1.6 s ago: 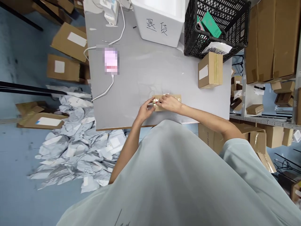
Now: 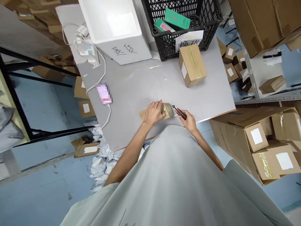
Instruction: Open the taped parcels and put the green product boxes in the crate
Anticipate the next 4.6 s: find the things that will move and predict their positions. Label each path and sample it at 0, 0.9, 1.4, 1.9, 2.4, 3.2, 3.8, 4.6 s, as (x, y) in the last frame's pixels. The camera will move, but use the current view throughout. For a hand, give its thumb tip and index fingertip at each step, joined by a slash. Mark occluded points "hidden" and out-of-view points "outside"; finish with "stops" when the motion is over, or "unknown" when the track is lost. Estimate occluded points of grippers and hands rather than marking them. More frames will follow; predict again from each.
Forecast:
red and black utility knife: (180, 112) (161, 120) (154, 122) (149, 123) (148, 126) (151, 125) (174, 124) (169, 109)
left hand: (163, 112)/(162, 100) (146, 114)/(147, 111) (148, 113)/(148, 111) (146, 113)/(148, 112) (146, 114)/(148, 113) (149, 116)/(148, 114) (152, 116)/(153, 111) (165, 113)/(168, 107)
right hand: (179, 116)/(179, 111) (161, 125)/(161, 118) (155, 126)/(155, 119) (151, 127)/(151, 123) (153, 133)/(153, 129) (158, 134)/(156, 129) (175, 131)/(177, 124) (173, 115)/(171, 108)

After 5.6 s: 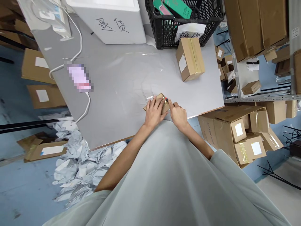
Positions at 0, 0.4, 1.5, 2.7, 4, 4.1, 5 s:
red and black utility knife: (167, 101) (175, 109) (177, 100) (150, 109) (152, 105) (159, 103) (190, 105)
left hand: (168, 111)/(166, 100) (167, 112)/(166, 101) (147, 118)/(140, 102) (144, 114)/(144, 105) (144, 112)/(142, 104) (143, 113)/(141, 105) (163, 105)/(165, 96)
right hand: (174, 110)/(169, 100) (180, 117)/(177, 109) (176, 102)/(176, 102) (152, 110)/(152, 107) (154, 110)/(154, 109) (160, 107)/(161, 107) (191, 108)/(189, 106)

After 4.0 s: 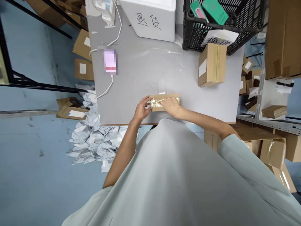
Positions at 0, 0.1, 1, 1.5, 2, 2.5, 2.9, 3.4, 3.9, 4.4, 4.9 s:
small taped cardboard parcel: (165, 103) (165, 103) (167, 102) (178, 102) (180, 110) (185, 106) stops
red and black utility knife: (161, 102) (168, 103) (198, 113) (195, 111) (186, 113) (189, 109) (183, 115) (181, 117) (183, 122) (179, 115) (179, 115)
left hand: (152, 107)/(153, 99) (152, 107)/(152, 99) (172, 105)/(176, 97) (173, 103)/(178, 91) (171, 111)/(172, 102) (175, 106)/(172, 103) (176, 108)/(173, 104) (174, 108)/(173, 105) (172, 106)/(173, 105) stops
right hand: (161, 108)/(162, 106) (168, 107)/(169, 106) (198, 116)/(197, 113) (194, 114)/(191, 112) (186, 116)/(185, 112) (189, 113)/(188, 107) (184, 120)/(181, 112) (184, 123)/(180, 113) (191, 131)/(184, 120) (185, 122)/(179, 113) (184, 121)/(179, 113)

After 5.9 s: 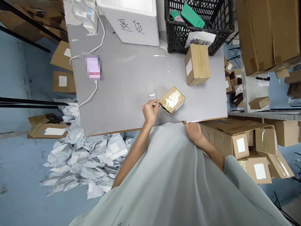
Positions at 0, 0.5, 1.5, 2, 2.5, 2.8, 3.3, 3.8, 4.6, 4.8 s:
small taped cardboard parcel: (172, 100) (175, 101) (170, 102) (169, 102) (171, 104) (171, 104) (172, 106) (172, 105) (179, 104) (175, 104)
red and black utility knife: (184, 122) (198, 101) (200, 100) (203, 104) (196, 104) (191, 103) (183, 104) (189, 114) (198, 102) (198, 107)
left hand: (158, 101)/(160, 101) (168, 106)/(163, 96) (180, 113)/(182, 97) (176, 99)/(178, 96) (177, 101)/(177, 96) (177, 101)/(177, 97) (178, 103)/(179, 99) (177, 102)/(178, 98) (175, 113)/(175, 94) (165, 113)/(164, 97)
right hand: (187, 128)/(185, 124) (194, 103)/(193, 106) (185, 101)/(185, 105) (186, 113)/(186, 107) (185, 113)/(185, 106) (183, 113)/(185, 105) (186, 118)/(186, 108) (190, 125)/(192, 117) (191, 103)/(189, 103) (186, 102)/(184, 103)

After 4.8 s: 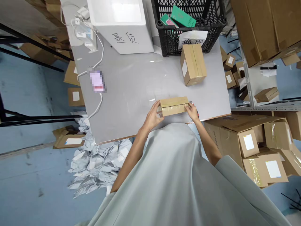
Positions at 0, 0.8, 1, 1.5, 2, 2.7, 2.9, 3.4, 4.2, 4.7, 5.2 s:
small taped cardboard parcel: (174, 107) (168, 110) (168, 108) (168, 110) (168, 107) stops
crumpled white packing paper: hidden hidden (168, 110) (168, 110) (168, 110) (168, 110) (168, 110) (169, 109) (165, 107) (129, 112) (133, 118)
left hand: (164, 117)/(161, 101) (155, 114)/(155, 114) (158, 113)/(158, 116) (160, 119)/(159, 110) (165, 115)/(154, 103) (151, 114)/(155, 108) (155, 112)/(154, 106) (160, 112)/(165, 103) (155, 110)/(159, 110) (115, 118)/(121, 112) (117, 120)/(120, 114)
right hand: (184, 103)/(183, 104) (181, 109)/(182, 112) (179, 114)/(180, 116) (180, 107)/(179, 100) (175, 103)/(177, 95) (186, 108)/(184, 107) (183, 109)/(181, 107) (179, 109)/(174, 108) (173, 107)/(169, 104) (133, 110)/(129, 107) (134, 117)/(130, 112)

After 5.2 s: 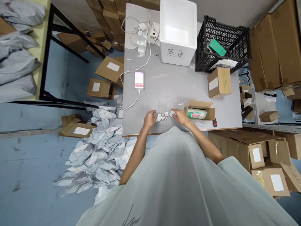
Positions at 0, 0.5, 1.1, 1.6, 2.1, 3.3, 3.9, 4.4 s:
green and pink product box: (197, 114) (197, 114) (196, 113) (195, 113) (198, 112) (193, 111) (158, 100) (156, 103)
left hand: (156, 116)/(157, 111) (193, 115)/(197, 110) (191, 114)/(194, 109) (189, 114)/(193, 108) (193, 115)/(197, 109) (183, 113)/(189, 105) (152, 107)/(148, 98) (151, 110)/(150, 104)
right hand: (173, 115)/(169, 110) (205, 115)/(202, 112) (204, 114)/(201, 115) (201, 117)/(200, 113) (205, 115)/(204, 107) (202, 117)/(200, 107) (172, 100)/(166, 93) (164, 108)/(162, 103)

